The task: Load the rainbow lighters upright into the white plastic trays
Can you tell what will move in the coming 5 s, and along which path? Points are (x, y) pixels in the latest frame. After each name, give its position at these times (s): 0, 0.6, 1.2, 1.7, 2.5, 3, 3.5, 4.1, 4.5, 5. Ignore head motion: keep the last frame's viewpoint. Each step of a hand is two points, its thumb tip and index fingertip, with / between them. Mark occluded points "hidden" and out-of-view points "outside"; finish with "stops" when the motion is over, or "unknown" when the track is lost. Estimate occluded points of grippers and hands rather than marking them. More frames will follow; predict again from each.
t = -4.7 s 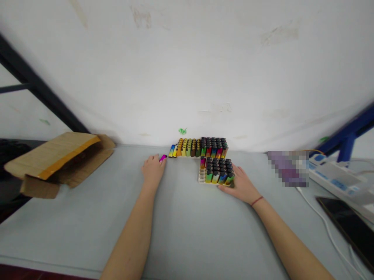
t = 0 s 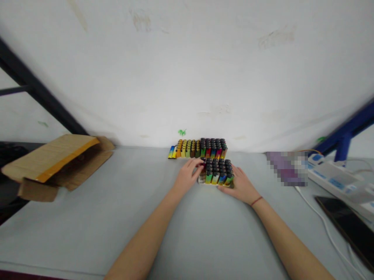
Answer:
yellow and gold lighter: (174, 153) (174, 153) (170, 160) (172, 164) (188, 167) (176, 161) (174, 163) (167, 161) stops
left hand: (202, 167)/(204, 163) (175, 158)/(174, 153) (170, 162)/(169, 159) (171, 169)/(170, 169) (191, 156)/(188, 160) (181, 152)/(183, 157) (170, 151)/(172, 154) (163, 153)/(168, 164) stops

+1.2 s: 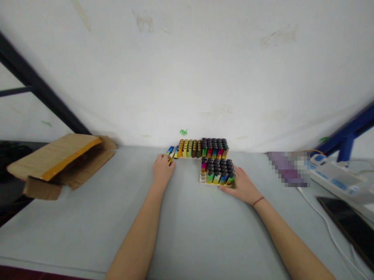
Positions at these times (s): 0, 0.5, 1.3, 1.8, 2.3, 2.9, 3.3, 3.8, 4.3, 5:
yellow and gold lighter: (171, 159) (173, 163) (189, 166) (178, 160) (175, 162) (169, 161) (168, 161) (169, 160) (195, 163) (203, 169)
left hand: (171, 161)/(170, 158) (172, 169)/(172, 169) (192, 156)/(189, 160) (183, 152)/(184, 157) (171, 150)/(173, 154) (165, 153)/(169, 163) (164, 151)/(169, 163) (165, 152)/(169, 162) (200, 163)/(200, 161) (202, 168)/(205, 165)

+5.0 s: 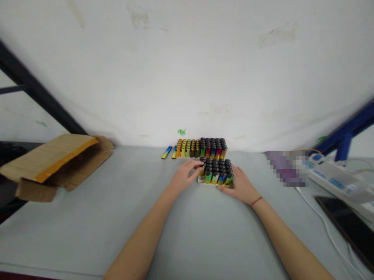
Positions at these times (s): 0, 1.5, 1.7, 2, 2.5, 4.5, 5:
blue and yellow lighter: (167, 152) (174, 160) (176, 163) (183, 163) (183, 163) (194, 167) (201, 172)
left hand: (201, 169)/(203, 166) (172, 150)/(176, 153) (175, 152)/(179, 155) (181, 153)/(184, 155) (182, 151)/(186, 163) (193, 158)/(195, 162) (201, 168)/(204, 166)

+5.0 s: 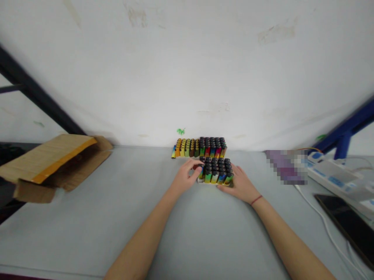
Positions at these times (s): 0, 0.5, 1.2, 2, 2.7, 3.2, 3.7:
blue and yellow lighter: (174, 152) (174, 152) (174, 152) (177, 164) (192, 166) (190, 167) (186, 163)
left hand: (201, 167)/(204, 166) (201, 170)/(204, 167) (172, 160)/(174, 158) (176, 156)/(180, 156) (193, 152)/(194, 161) (188, 157)/(194, 167) (185, 153)/(185, 159)

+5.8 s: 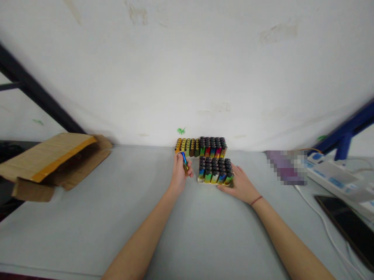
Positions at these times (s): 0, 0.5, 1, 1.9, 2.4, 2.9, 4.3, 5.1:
white tray of rainbow lighters: (216, 171) (216, 171) (216, 171) (216, 171) (216, 171) (234, 173) (238, 149) (238, 149)
blue and yellow lighter: (185, 162) (183, 164) (182, 164) (196, 170) (201, 175) hidden hidden hidden
left hand: (182, 150)/(184, 156) (178, 152)/(186, 164) (179, 157)/(182, 167) (198, 172)/(199, 169) (199, 171)/(198, 165) (190, 169)/(192, 167) (203, 176)/(206, 168) (203, 176)/(205, 168)
right hand: (218, 186)/(220, 165) (217, 185)/(220, 165) (217, 185)/(221, 166) (217, 185)/(220, 165) (216, 186)/(220, 165) (237, 188)/(239, 169) (223, 169)/(227, 161) unknown

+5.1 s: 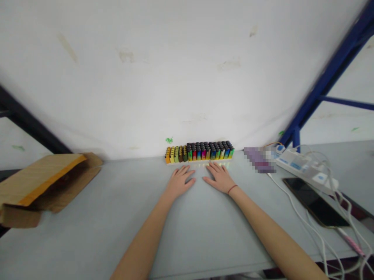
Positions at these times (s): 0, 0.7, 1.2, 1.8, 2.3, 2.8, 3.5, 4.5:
white tray of rainbow lighters: (221, 151) (221, 151) (222, 151) (228, 160) (229, 172) (207, 183) stops
bunch of rainbow lighters: hidden hidden hidden hidden hidden (192, 180) (189, 180) (175, 169)
left hand: (194, 179)/(195, 172) (194, 180)/(194, 172) (194, 180)/(195, 172) (194, 179)/(195, 172) (198, 183)/(197, 169) (196, 194)/(199, 174) (193, 185)/(190, 173) (177, 162)/(172, 161)

